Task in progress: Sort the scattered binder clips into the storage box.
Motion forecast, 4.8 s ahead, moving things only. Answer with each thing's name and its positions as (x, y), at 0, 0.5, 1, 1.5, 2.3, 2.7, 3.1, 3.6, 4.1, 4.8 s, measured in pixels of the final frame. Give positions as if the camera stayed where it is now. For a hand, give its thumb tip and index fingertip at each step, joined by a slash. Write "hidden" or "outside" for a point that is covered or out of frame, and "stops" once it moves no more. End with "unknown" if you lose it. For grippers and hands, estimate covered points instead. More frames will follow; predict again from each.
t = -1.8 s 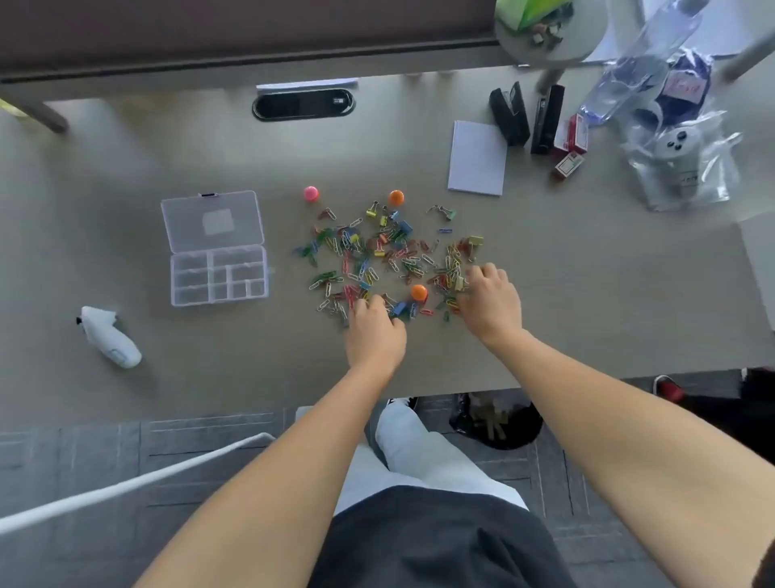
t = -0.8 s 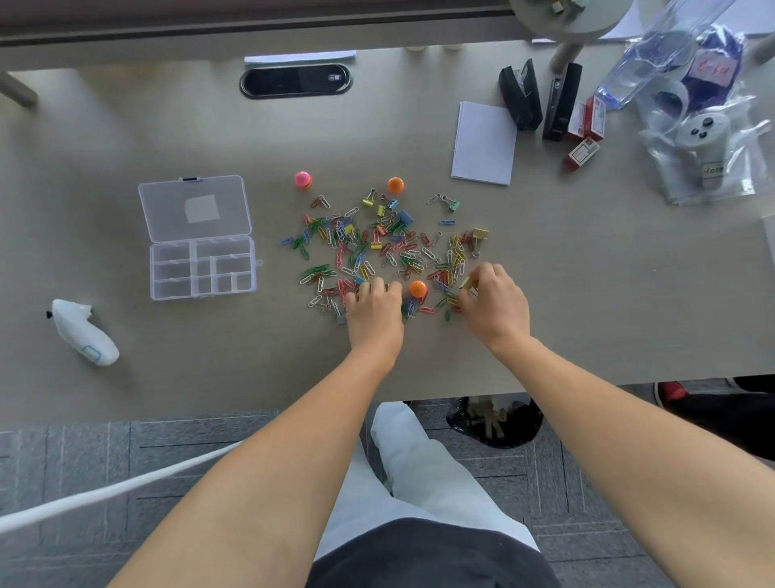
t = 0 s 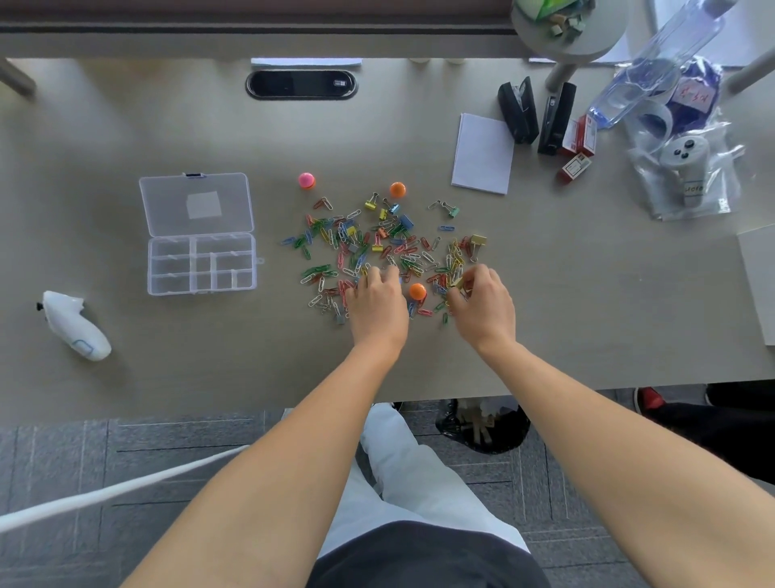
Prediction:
large blue binder clip: hidden (326, 313) (267, 313) (230, 303) (228, 357) (214, 342) (202, 345) hidden hidden hidden
large yellow binder clip: (465, 290) (422, 288) (354, 276) (264, 235) (271, 321) stops
left hand: (390, 290)/(393, 275) (336, 312)/(325, 307) (268, 304)/(260, 299) (231, 307)/(231, 305) (227, 365)/(227, 358) (211, 347)/(211, 346) (193, 351)/(193, 346) (223, 330)/(228, 329) (237, 330)/(242, 327) (263, 341)/(260, 330)
right hand: (453, 288)/(464, 281) (411, 288)/(417, 292) (341, 272)/(343, 268) (258, 242)/(261, 238) (261, 329)/(264, 323) (256, 322)/(268, 319) (256, 325)/(267, 322) (266, 317)/(275, 319) (277, 317)/(288, 321) (310, 330)/(311, 327)

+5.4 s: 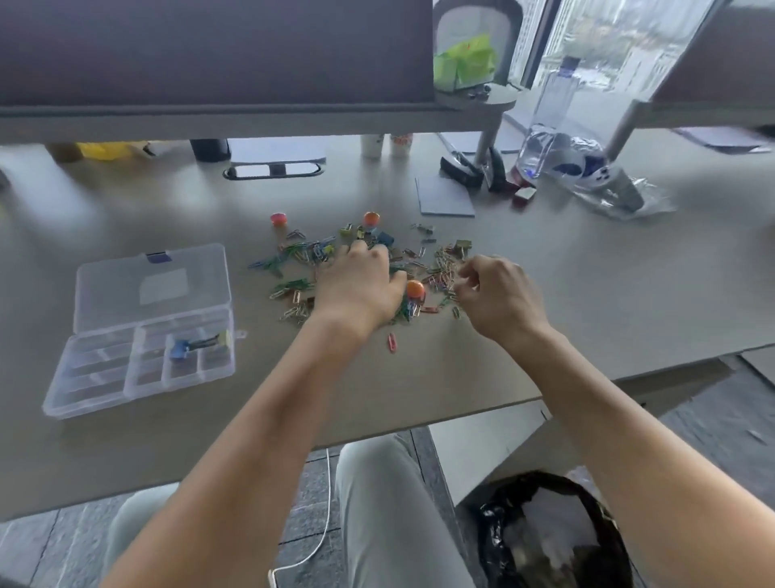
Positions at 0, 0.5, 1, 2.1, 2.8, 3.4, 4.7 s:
large blue binder clip: (385, 240) hidden hidden (348, 270) (154, 321) (127, 335) (182, 342)
large yellow binder clip: (464, 246) (464, 246) (464, 241) (420, 276) (253, 311) (218, 335) (220, 337)
left hand: (401, 268)/(380, 265) (392, 234)/(378, 236) (390, 234)/(381, 237) (344, 274)/(349, 269) (137, 329)/(148, 311) (111, 332)/(114, 326) (157, 352)/(169, 331)
right hand: (461, 278)/(460, 276) (463, 242)/(479, 241) (457, 239)/(469, 236) (420, 280)/(415, 272) (248, 310)/(256, 305) (208, 323)/(216, 323) (229, 315)/(231, 322)

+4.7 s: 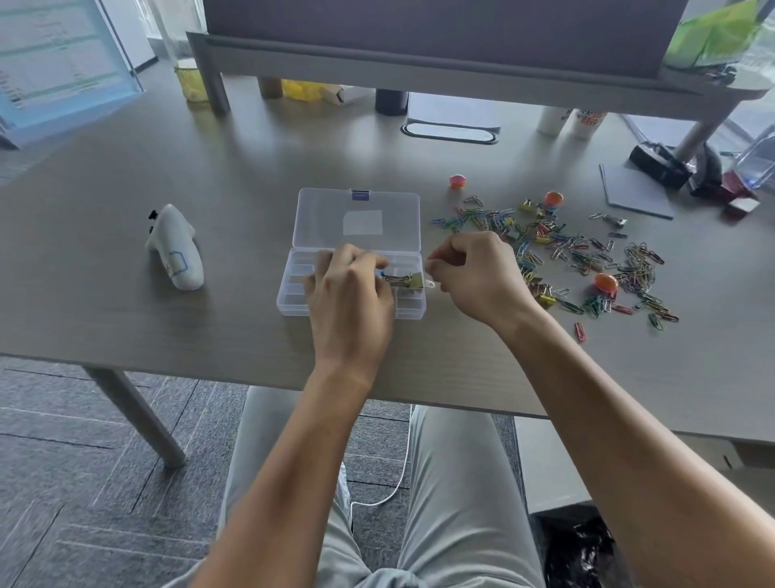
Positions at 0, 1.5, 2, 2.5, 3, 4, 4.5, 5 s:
orange round-headed pin: (604, 282) (604, 282) (604, 282) (604, 260) (557, 186) (548, 180) hidden hidden
orange round-headed pin: (552, 198) (552, 198) (552, 198) (552, 198) (552, 198) (552, 198) (517, 182) (520, 181)
left hand: (370, 279)/(379, 264) (501, 286)/(469, 264) (585, 276)/(553, 259) (565, 218)/(535, 207) (472, 180)/(460, 166) (480, 174)/(473, 177) (473, 171)/(465, 172) (463, 170)/(457, 172)
right hand: (430, 262)/(431, 269) (523, 265)/(524, 274) (631, 278)/(632, 279) (594, 259)/(606, 265) (556, 185)/(564, 191) (541, 182)/(546, 174) (521, 184)/(522, 179) (512, 189)/(515, 180)

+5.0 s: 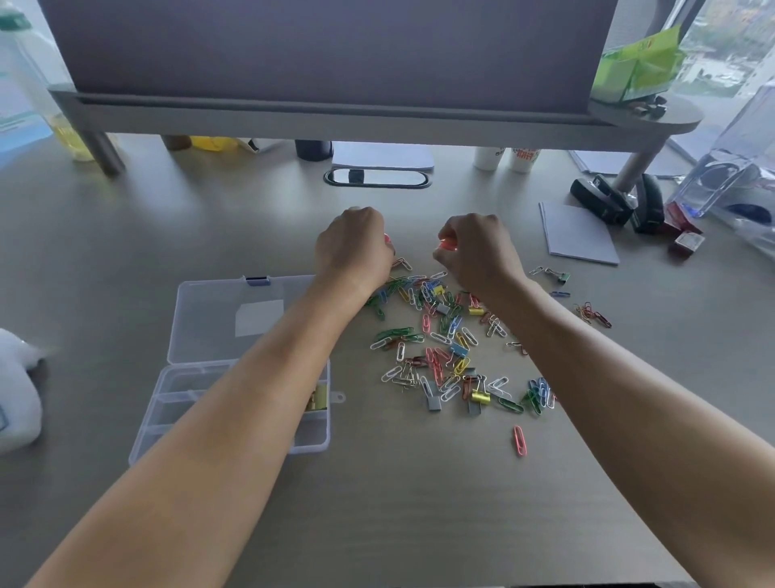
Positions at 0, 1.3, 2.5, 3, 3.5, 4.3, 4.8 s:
pink round-headed pin: (387, 241) (280, 362) hidden (291, 360) (269, 355) stops
orange round-headed pin: hidden hidden (299, 369) (291, 371) (260, 367) (262, 377) (262, 379)
orange round-headed pin: (447, 244) (307, 371) (295, 379) stops
left hand: (379, 239)/(374, 240) (250, 375)/(264, 357) (260, 403)/(275, 372) (257, 399)/(277, 374) (212, 398)/(194, 375) (226, 411)/(236, 366) (227, 409)/(232, 372)
right hand: (440, 252)/(443, 240) (300, 376)/(295, 354) (305, 364)/(306, 342) (297, 366)/(299, 351) (267, 364)/(273, 346) (280, 360)/(281, 361) (280, 363)/(287, 356)

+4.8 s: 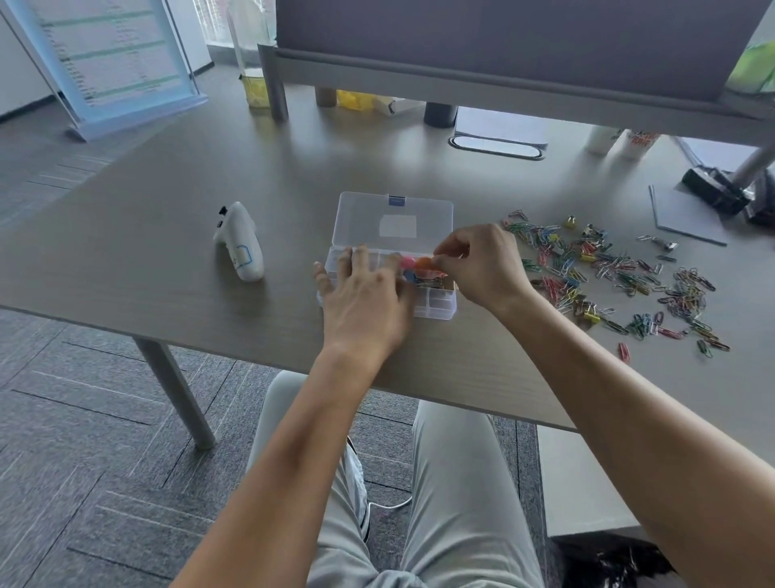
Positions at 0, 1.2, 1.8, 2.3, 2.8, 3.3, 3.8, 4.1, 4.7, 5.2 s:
orange round-headed pin: (425, 263) (418, 262) (423, 253) (427, 245) (393, 259) stops
left hand: (402, 276)/(400, 257) (383, 275)/(377, 258) (384, 277)/(388, 256) (393, 266)/(389, 253) (374, 274)/(374, 249) (450, 261)/(438, 235) (558, 307)/(544, 277) (543, 314)/(542, 291) (555, 298)/(555, 281) (553, 292)/(554, 277)
right hand: (434, 258)/(438, 255) (402, 261)/(429, 266) (421, 257)/(436, 265) (433, 240)/(430, 248) (389, 257)/(403, 260) (497, 255)/(504, 270) (611, 323)/(615, 314) (596, 316)/(602, 304) (596, 307)/(597, 305) (594, 305)/(587, 297)

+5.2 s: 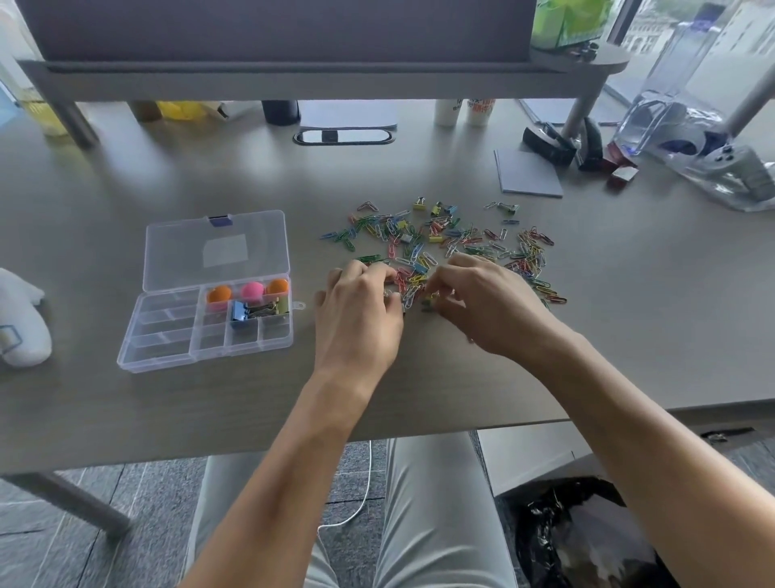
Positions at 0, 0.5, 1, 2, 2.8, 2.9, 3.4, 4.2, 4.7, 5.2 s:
small yellow binder clip: (436, 239) (436, 239) (436, 239) (471, 222) hidden hidden hidden hidden hidden hidden
left hand: (391, 290)/(390, 272) (394, 246)/(392, 232) (395, 219)/(406, 213) (401, 219)/(399, 216) (399, 181)/(405, 199) (404, 171)/(404, 188) (427, 205)/(413, 203) (400, 156)/(393, 182) (423, 188)/(428, 190) (438, 199)/(435, 198)
right hand: (434, 292)/(429, 285) (451, 250)/(456, 258) (458, 203)/(451, 219) (468, 218)/(458, 227) (474, 210)/(471, 213) (467, 196)/(473, 208) (462, 202)/(458, 220) (455, 203)/(455, 204) (497, 177)/(495, 184) (485, 186)/(472, 194)

